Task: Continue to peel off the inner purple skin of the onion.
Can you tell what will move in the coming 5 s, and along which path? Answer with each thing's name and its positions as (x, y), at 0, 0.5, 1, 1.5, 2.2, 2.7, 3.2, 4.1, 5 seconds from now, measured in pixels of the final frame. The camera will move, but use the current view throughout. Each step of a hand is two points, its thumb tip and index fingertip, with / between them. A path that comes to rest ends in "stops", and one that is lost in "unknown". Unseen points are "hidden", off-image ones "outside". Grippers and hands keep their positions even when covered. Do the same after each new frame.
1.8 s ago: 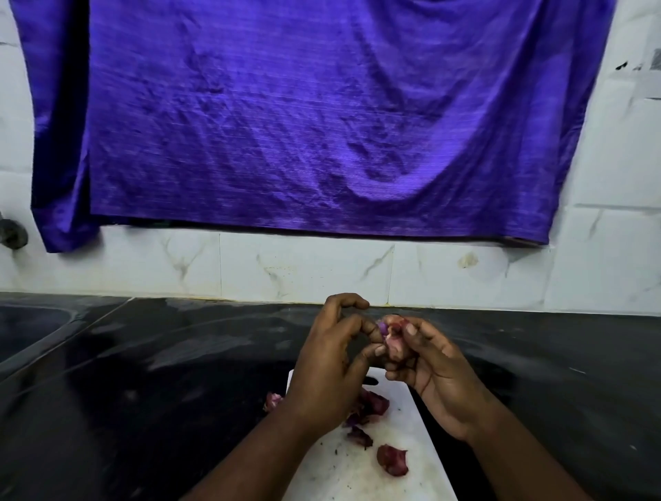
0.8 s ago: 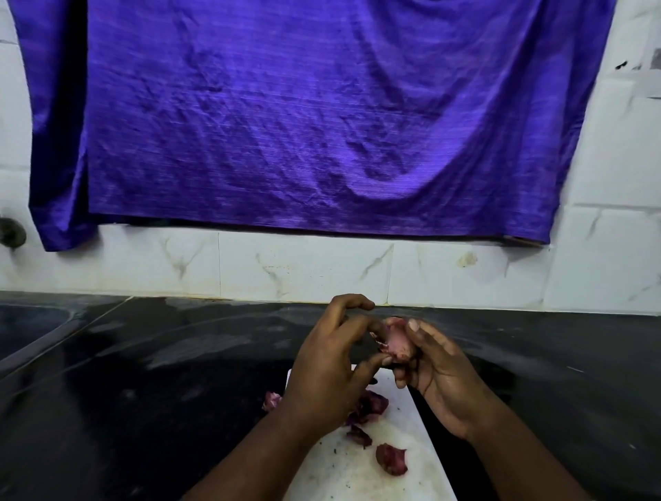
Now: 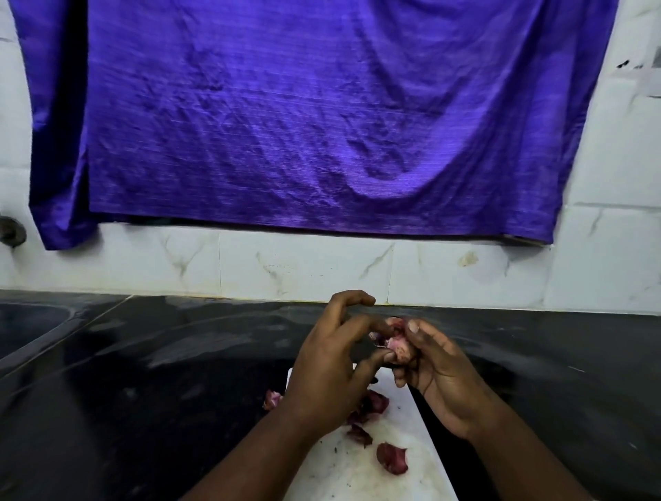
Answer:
small red onion: (398, 341) (398, 340) (397, 339) (397, 333) (395, 337) (389, 337) (391, 332) (386, 334) (373, 344)
left hand: (394, 348)/(389, 327) (389, 348)/(388, 326) (388, 348)/(387, 323) (385, 334)/(362, 323) (369, 330)/(370, 338) (351, 322)/(356, 335) (349, 342)/(344, 357) (400, 361)/(385, 319) (383, 363)/(376, 313)
right hand: (408, 326)/(385, 325) (410, 327)/(387, 326) (409, 320)/(388, 323) (405, 334)/(394, 318) (383, 362)/(398, 324) (385, 363)/(393, 323) (397, 359)/(391, 315) (379, 358)/(393, 328) (392, 343)/(389, 328)

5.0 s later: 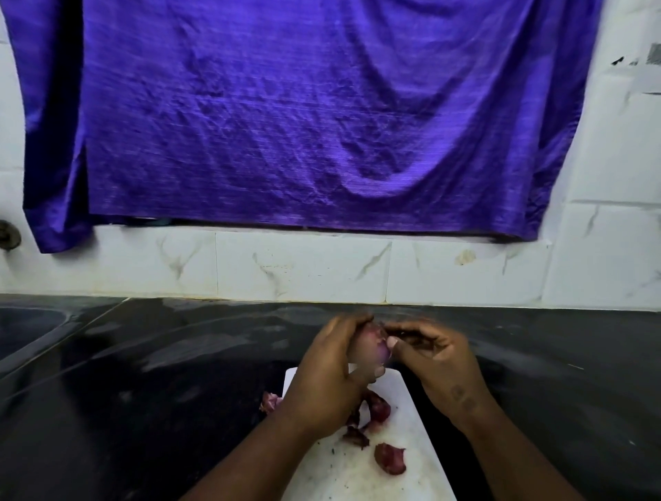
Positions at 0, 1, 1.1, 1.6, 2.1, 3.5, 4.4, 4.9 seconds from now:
small red onion: (370, 344) (369, 353) (368, 353) (369, 355) (371, 356) (374, 351) (369, 330) (357, 324)
left hand: (380, 363)/(373, 312) (382, 372)/(374, 321) (381, 372)/(374, 322) (380, 374)/(373, 323) (384, 376)/(378, 328) (385, 370)/(380, 322) (379, 354)/(370, 307) (371, 344)/(358, 298)
right hand: (389, 342)/(386, 327) (388, 348)/(383, 340) (388, 347)/(382, 340) (387, 352)/(382, 342) (391, 346)/(385, 343) (398, 336)/(390, 337) (400, 332)/(400, 343) (376, 395)/(375, 392)

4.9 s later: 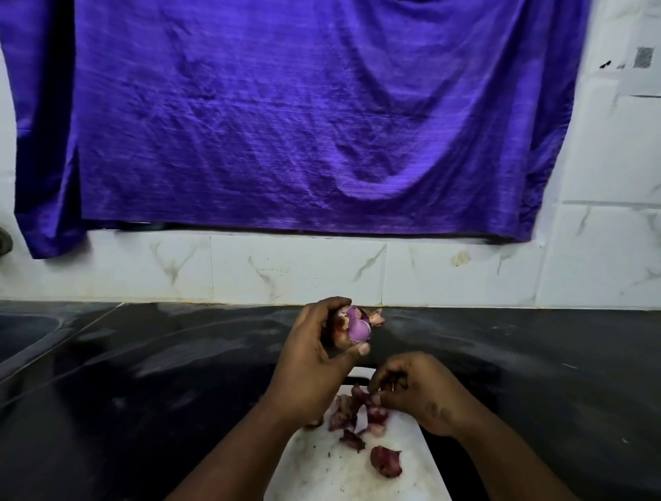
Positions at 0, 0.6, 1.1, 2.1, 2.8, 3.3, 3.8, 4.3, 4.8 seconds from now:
small red onion: (351, 326) (358, 354) (362, 355) (366, 347) (371, 336) (364, 316) (357, 323) (372, 337) (358, 323)
left hand: (365, 347)/(352, 301) (374, 372)/(366, 325) (380, 373)/(368, 322) (380, 364)/(368, 316) (380, 358)/(375, 311) (370, 348)/(363, 297) (363, 343)/(358, 303) (380, 364)/(373, 320) (367, 351)/(355, 305)
right hand: (372, 398)/(370, 394) (375, 350)/(374, 341) (381, 347)/(377, 342) (390, 335)/(389, 339) (398, 336)/(395, 343) (394, 346)/(395, 354) (413, 311)/(386, 327) (389, 326)/(386, 332) (387, 384)/(367, 374)

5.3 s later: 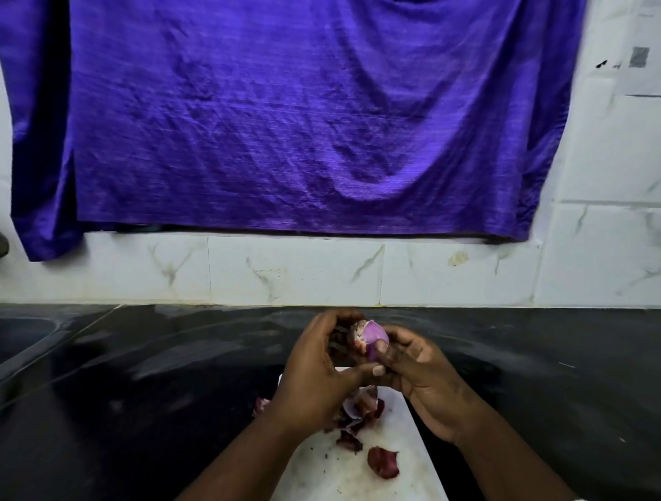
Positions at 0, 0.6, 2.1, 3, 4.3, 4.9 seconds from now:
left hand: (381, 370)/(365, 318) (357, 344)/(355, 333) (349, 351)/(350, 355) (348, 338)/(350, 351) (348, 335)/(352, 335) (352, 336)/(351, 342)
right hand: (375, 343)/(363, 332) (377, 346)/(368, 328) (368, 362)/(374, 324) (371, 356)/(377, 320) (383, 345)/(370, 325) (378, 348)/(369, 325)

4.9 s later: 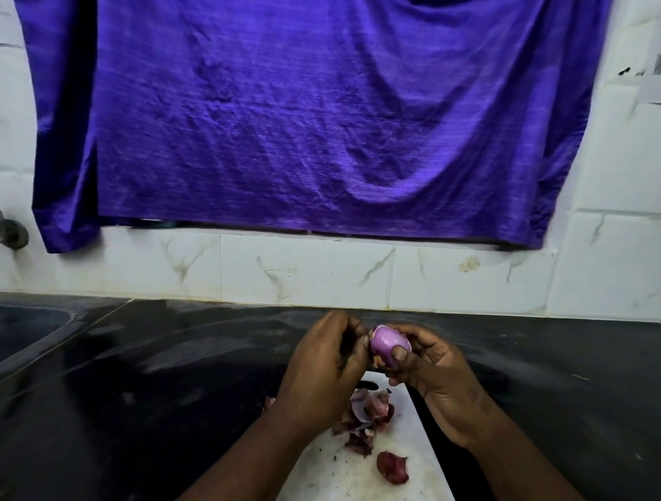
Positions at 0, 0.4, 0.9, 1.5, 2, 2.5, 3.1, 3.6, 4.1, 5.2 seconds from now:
small red onion: (390, 345) (392, 344) (388, 349) (391, 347) (390, 352) (385, 364) (400, 341) (394, 343) stops
left hand: (365, 339)/(364, 344) (372, 338)/(370, 342) (359, 335)/(358, 344) (367, 349)/(367, 348) (364, 333)/(364, 339) (352, 331)/(355, 341) (368, 340)/(365, 347) (372, 344)/(369, 343) (363, 335)/(363, 339) (365, 334)/(365, 344)
right hand: (393, 352)/(382, 329) (395, 348)/(384, 328) (393, 354)/(380, 330) (391, 350)/(382, 330) (390, 354)/(381, 331) (389, 371)/(381, 345) (410, 343)/(394, 329) (403, 347)/(391, 330) (401, 351)/(391, 331) (397, 355)/(390, 331)

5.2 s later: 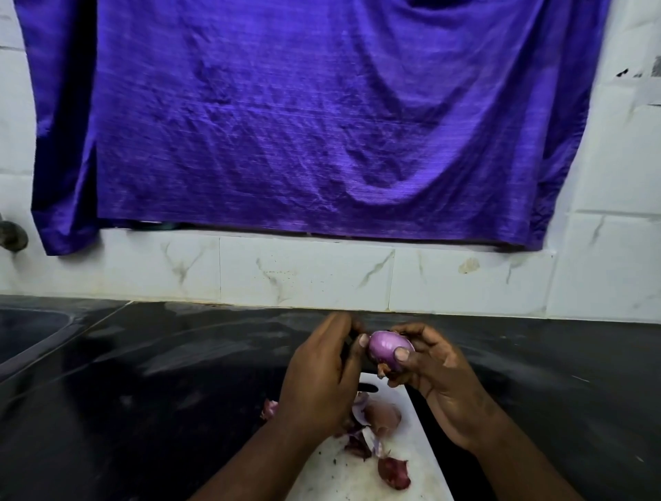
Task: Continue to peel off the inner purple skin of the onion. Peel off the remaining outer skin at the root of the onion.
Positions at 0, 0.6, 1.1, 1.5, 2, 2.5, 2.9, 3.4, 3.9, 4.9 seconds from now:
left hand: (364, 337)/(365, 347) (348, 343)/(345, 350) (379, 345)/(371, 354) (368, 351)/(367, 353) (365, 341)/(366, 356) (359, 341)/(364, 347) (330, 342)/(338, 352) (358, 334)/(352, 361) (356, 347)/(362, 355) (391, 360)/(386, 345)
right hand: (397, 357)/(390, 333) (420, 361)/(390, 335) (409, 350)/(389, 330) (405, 353)/(387, 330) (412, 339)/(384, 325) (402, 348)/(385, 328) (406, 349)/(383, 332) (411, 342)/(390, 329) (409, 350)/(378, 344) (395, 343)/(380, 343)

